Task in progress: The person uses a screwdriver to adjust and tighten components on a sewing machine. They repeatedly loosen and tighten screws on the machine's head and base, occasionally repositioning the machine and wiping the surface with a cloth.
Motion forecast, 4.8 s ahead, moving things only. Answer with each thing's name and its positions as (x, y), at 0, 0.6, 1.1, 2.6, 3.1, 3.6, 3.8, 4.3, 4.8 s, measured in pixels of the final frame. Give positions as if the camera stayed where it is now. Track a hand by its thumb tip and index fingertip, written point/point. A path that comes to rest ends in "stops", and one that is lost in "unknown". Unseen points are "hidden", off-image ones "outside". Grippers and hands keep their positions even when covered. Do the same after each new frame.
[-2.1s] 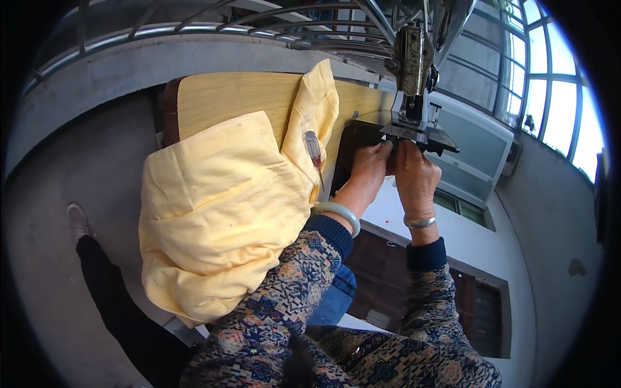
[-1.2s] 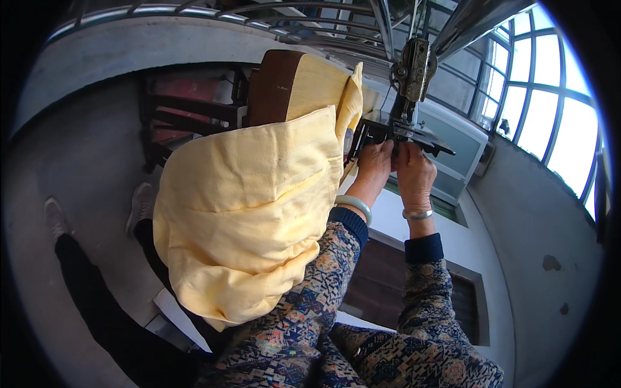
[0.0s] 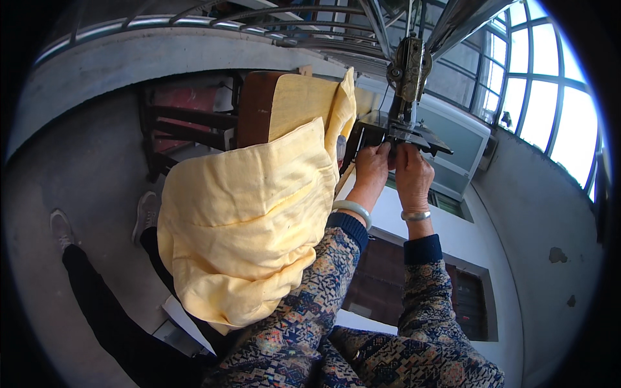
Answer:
round black shuttle race assembly: (394, 149) (393, 149) (396, 151) (391, 139) (387, 133) (393, 137) (392, 138) (386, 144) (381, 142)
left hand: (389, 142)/(395, 149) (387, 142)/(393, 149) (387, 145)/(392, 147) (385, 141)/(384, 144) (382, 137)/(381, 141) (386, 141)/(383, 144) (382, 140)/(382, 144) (377, 144)/(378, 148) (374, 142)/(375, 146)
right hand: (400, 147)/(402, 149) (399, 146)/(401, 147) (403, 157)/(404, 152) (326, 242)/(328, 238) (310, 245)/(322, 232) (303, 240)/(311, 219) (376, 235)/(387, 224) (307, 222)/(310, 219) (305, 219)/(304, 214)

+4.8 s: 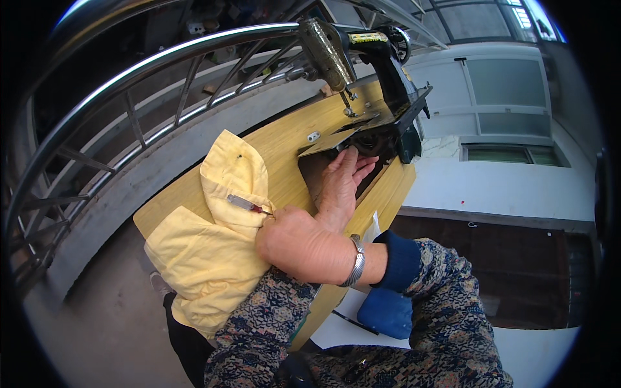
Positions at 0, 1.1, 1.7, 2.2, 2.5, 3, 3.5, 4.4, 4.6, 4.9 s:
round black shuttle race assembly: (365, 142) (373, 136) (347, 134) (322, 134) (321, 131) (320, 134) (324, 134) (340, 136) (336, 134) (326, 131)
left hand: (353, 147)/(364, 148) (357, 144)/(369, 146) (338, 146)/(348, 146) (318, 145)/(321, 161) (317, 147)/(323, 156) (315, 148)/(324, 149) (322, 150)/(326, 146) (339, 146)/(339, 145) (336, 146)/(334, 144) (326, 144)/(323, 144)
right hand: (283, 250)/(282, 246) (290, 239)/(291, 236) (363, 241)/(365, 240) (342, 263)/(351, 257) (344, 268)/(352, 260) stops

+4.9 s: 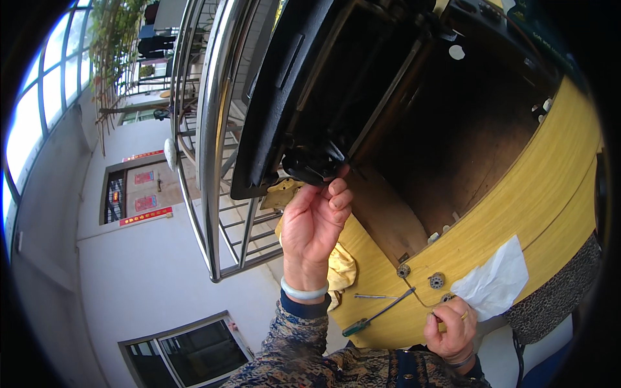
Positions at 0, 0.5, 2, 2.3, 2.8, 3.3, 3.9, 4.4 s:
round black shuttle race assembly: (310, 165) (310, 165) (328, 158) (331, 158) (323, 162) (322, 165) (321, 165) (330, 162)
left hand: (311, 180)/(338, 166) (311, 180)/(333, 171) (327, 173)/(341, 164) (329, 171)/(345, 164) (327, 173)/(343, 169) stops
right hand: (429, 315)/(436, 309) (431, 313)/(437, 307) (395, 211)/(379, 189) (347, 174)/(334, 150) (333, 173)/(327, 160) (336, 172)/(336, 158) (336, 176)/(337, 166) (356, 168)/(356, 169)

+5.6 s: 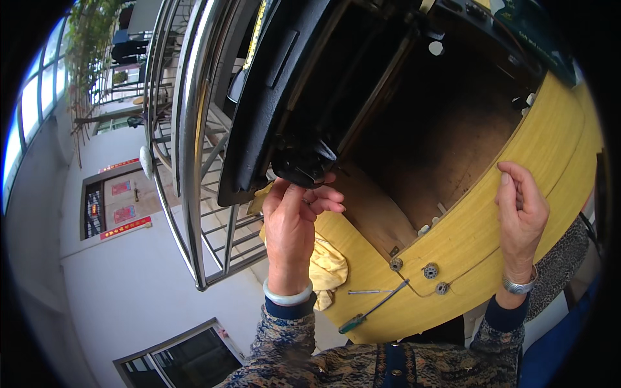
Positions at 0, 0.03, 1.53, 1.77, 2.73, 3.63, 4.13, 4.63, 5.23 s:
round black shuttle race assembly: (298, 168) (298, 168) (308, 162) (327, 155) (347, 125) (340, 132) stops
left hand: (295, 176)/(317, 170) (294, 176)/(317, 171) (289, 177)/(329, 164) (321, 168)/(338, 150) (348, 149)/(361, 142) (342, 150)/(359, 144) (342, 151)/(354, 140) (342, 152)/(357, 139) (341, 152)/(353, 136)
right hand: (506, 176)/(502, 167) (506, 176)/(502, 167) (502, 170)/(503, 158) (510, 164)/(510, 158) (527, 152)/(528, 147) (525, 151)/(529, 145) (526, 152)/(532, 147) (528, 152)/(534, 147) (523, 163)/(529, 159)

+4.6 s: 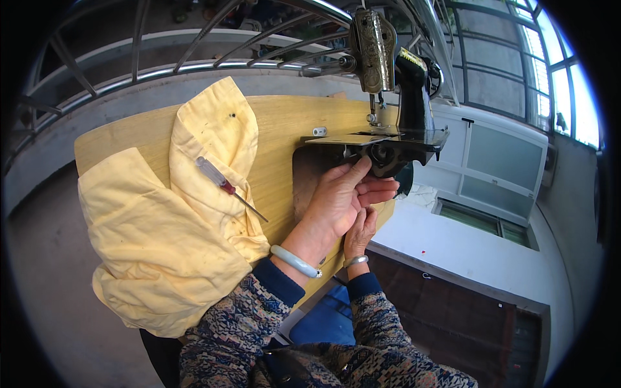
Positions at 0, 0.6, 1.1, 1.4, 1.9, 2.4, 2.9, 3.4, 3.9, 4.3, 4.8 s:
round black shuttle race assembly: (382, 155) (383, 154) (392, 163) (397, 165) (397, 167) (395, 165) hidden hidden hidden hidden (388, 164)
left hand: (366, 158)/(377, 163) (367, 159)/(382, 162) (372, 155)/(391, 166) (379, 159)/(396, 169) (386, 160)/(400, 175) (387, 161)/(400, 176) (387, 165)/(399, 174) (387, 171)/(398, 178) (391, 174)/(398, 182) (390, 176)/(398, 178) (385, 162)/(398, 173)
right hand: (365, 208)/(362, 207) (366, 212)/(365, 211) (406, 225)/(405, 214) (399, 200)/(398, 191) (399, 179)/(395, 167) (395, 177)/(392, 163) (385, 162)/(381, 150) (389, 164)/(380, 155) (379, 156)/(375, 150) (379, 156)/(375, 152) (384, 176)/(375, 158)

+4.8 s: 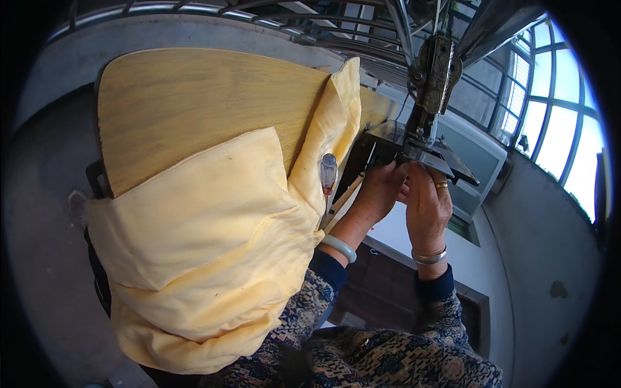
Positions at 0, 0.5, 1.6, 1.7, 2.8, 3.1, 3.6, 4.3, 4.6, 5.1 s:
right hand: (410, 179)/(411, 164) (411, 201)/(413, 193) (404, 169)/(407, 159) (404, 167)/(408, 158) (404, 167)/(404, 158) (407, 162)/(408, 157) (404, 159)/(407, 154) (404, 169)/(410, 161) (408, 173)/(409, 166) (407, 162)/(410, 158)

